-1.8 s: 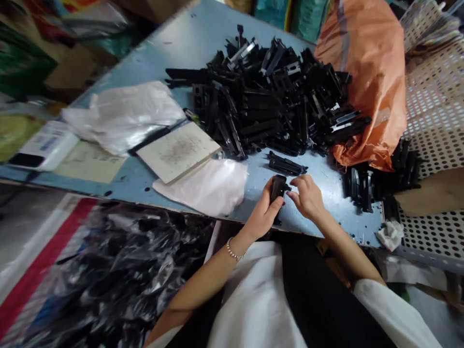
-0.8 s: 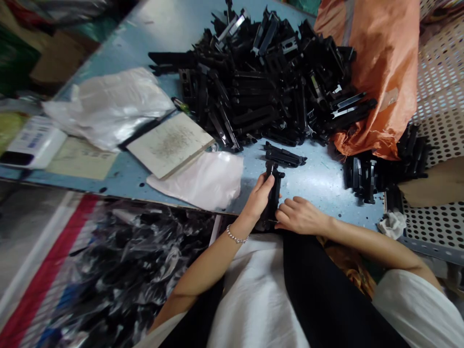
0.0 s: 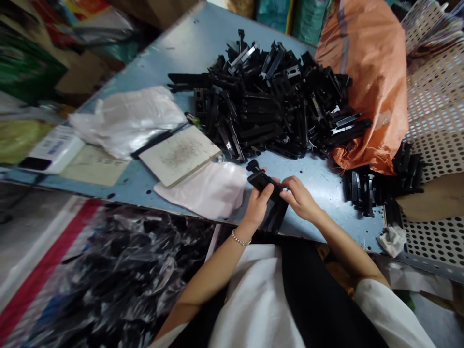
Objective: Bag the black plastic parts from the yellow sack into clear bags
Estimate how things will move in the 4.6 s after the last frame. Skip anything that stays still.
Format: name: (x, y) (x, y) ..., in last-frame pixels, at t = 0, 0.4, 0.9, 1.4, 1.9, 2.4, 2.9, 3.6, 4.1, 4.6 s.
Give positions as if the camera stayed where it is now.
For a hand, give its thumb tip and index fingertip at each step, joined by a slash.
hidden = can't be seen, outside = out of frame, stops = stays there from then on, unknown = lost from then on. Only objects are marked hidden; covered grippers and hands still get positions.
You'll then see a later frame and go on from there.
black plastic part: (267, 184) (273, 189) (259, 198) (296, 206) stops
black plastic part: hidden hidden hidden (292, 148) (282, 194) (255, 192) (282, 202) stops
black plastic part: hidden hidden hidden hidden hidden hidden (291, 163) (275, 190) (266, 198) (246, 201)
left hand: (272, 188)/(270, 177) (278, 189)/(277, 186) (264, 189)/(260, 184) (268, 181)/(269, 169) (289, 195)/(286, 197) (259, 186)/(255, 183) (260, 198)/(260, 186) (278, 188)/(279, 178) (272, 190)/(273, 189) (246, 191)/(241, 185)
right hand: (283, 189)/(281, 181) (285, 186)/(282, 195) (271, 189)/(273, 186) (305, 164)/(293, 163) (285, 175)/(286, 175) (260, 213)/(266, 214) (299, 161)/(298, 159) (292, 208)/(293, 201) (278, 192)/(275, 195) (282, 173)/(281, 174)

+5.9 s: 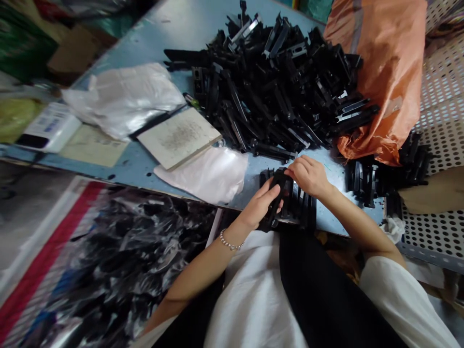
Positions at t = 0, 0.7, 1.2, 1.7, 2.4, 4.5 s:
black plastic part: (276, 198) (256, 186) (259, 194) (265, 190) (243, 224) (232, 188)
left hand: (279, 183)/(281, 179) (258, 177)/(257, 168) (258, 187)/(257, 175) (273, 181)/(267, 173) (256, 216)/(257, 207) unknown
right hand: (285, 175)/(288, 174) (266, 213)/(270, 215) (270, 213)/(271, 229) (302, 195)/(303, 178) (255, 211)/(253, 197) (245, 197)/(239, 199)

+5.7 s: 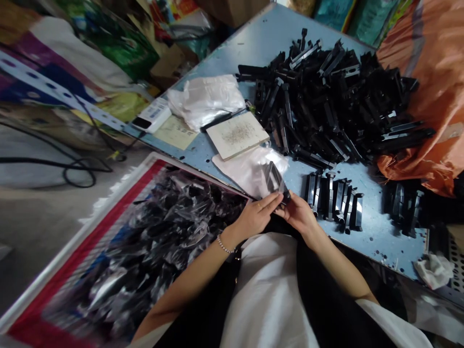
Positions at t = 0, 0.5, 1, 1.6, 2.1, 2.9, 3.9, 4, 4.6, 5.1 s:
black plastic part: (326, 196) (326, 196) (326, 196) (326, 196) (326, 196) (329, 198) (291, 181) (281, 190) (288, 185) (276, 188)
black plastic part: (312, 191) (312, 191) (297, 194) (293, 186) (288, 190) hidden hidden hidden hidden hidden
clear plastic bag: hidden hidden (260, 169) (262, 173) (268, 174) hidden hidden hidden hidden hidden
clear plastic bag: hidden hidden hidden hidden hidden hidden (264, 171) (265, 171) (270, 170) (275, 183)
left hand: (265, 209)/(278, 194) (234, 234)/(241, 225) (267, 181)/(269, 183) (262, 178)/(267, 177) (263, 180)/(275, 165) (238, 213)/(241, 209) (264, 175)/(265, 174) (259, 172)/(264, 172) (261, 190)/(274, 173) (277, 220)/(292, 206)
right hand: (287, 191)/(282, 196) (302, 197)/(288, 190) (309, 186)/(299, 182) (293, 196)/(291, 202) (291, 200)/(284, 199) (333, 186)/(324, 181) (298, 196)/(294, 204) (292, 199)/(290, 206) (294, 193)/(286, 198) (283, 207)/(279, 208)

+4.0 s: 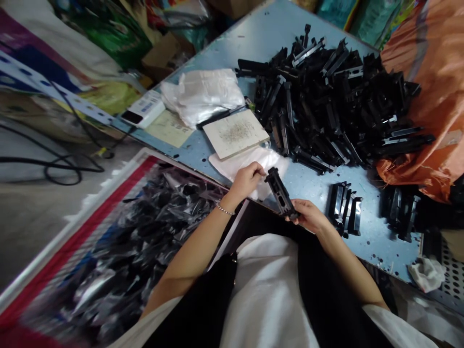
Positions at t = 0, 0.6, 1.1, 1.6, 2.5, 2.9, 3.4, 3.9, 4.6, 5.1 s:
black plastic part: (352, 214) (352, 214) (352, 214) (352, 214) (352, 214) (352, 214) (352, 215) (335, 209) (298, 191) (278, 188)
black plastic part: (338, 203) (338, 203) (338, 203) (338, 208) (286, 192) (286, 187) hidden hidden hidden hidden
black plastic part: (281, 193) (288, 188) (278, 193) hidden hidden hidden hidden hidden hidden hidden
clear plastic bag: (264, 172) (270, 172) (275, 186) hidden hidden hidden hidden hidden hidden hidden
clear plastic bag: hidden hidden hidden (258, 174) (267, 172) (280, 182) hidden hidden hidden hidden
left hand: (257, 174)/(263, 174) (260, 193)/(275, 177) (276, 225)/(292, 211) unknown
right hand: (292, 203)/(290, 210) (294, 197)/(286, 201) (283, 211)/(278, 212) (343, 195)/(331, 188) (288, 201)/(284, 204) (287, 199)/(286, 203) (345, 212)/(346, 202) (337, 220)/(334, 214) (299, 205)/(299, 208) (280, 197)/(274, 198)

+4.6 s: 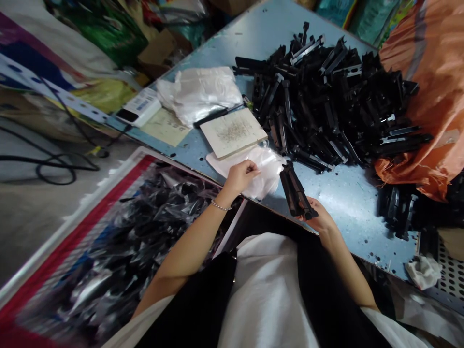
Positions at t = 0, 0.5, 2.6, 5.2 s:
black plastic part: (296, 190) (275, 187) hidden hidden
left hand: (259, 173)/(256, 173) (253, 173)/(264, 164) unknown
right hand: (297, 204)/(297, 207) (279, 196)/(272, 197) (318, 172)/(317, 163) (329, 184)/(321, 181)

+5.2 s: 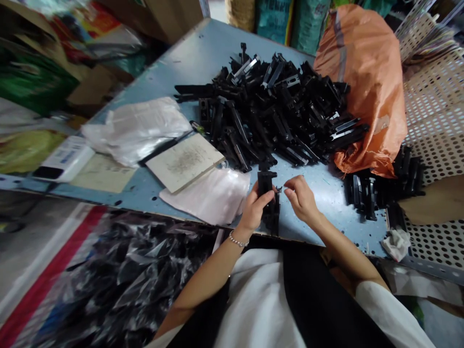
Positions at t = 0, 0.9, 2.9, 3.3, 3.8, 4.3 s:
black plastic part: (266, 191) (262, 208) hidden hidden (273, 208) (273, 208)
black plastic part: hidden hidden (271, 194) (271, 200) (237, 205) hidden
black plastic part: hidden hidden (280, 159) (280, 159) (281, 156) (269, 189)
left hand: (272, 192)/(273, 187) (262, 198)/(257, 189) unknown
right hand: (283, 192)/(280, 189) (292, 164)/(292, 160) (292, 194)/(286, 196) (285, 191)/(281, 202) (272, 176)/(275, 173) (288, 191)/(282, 196)

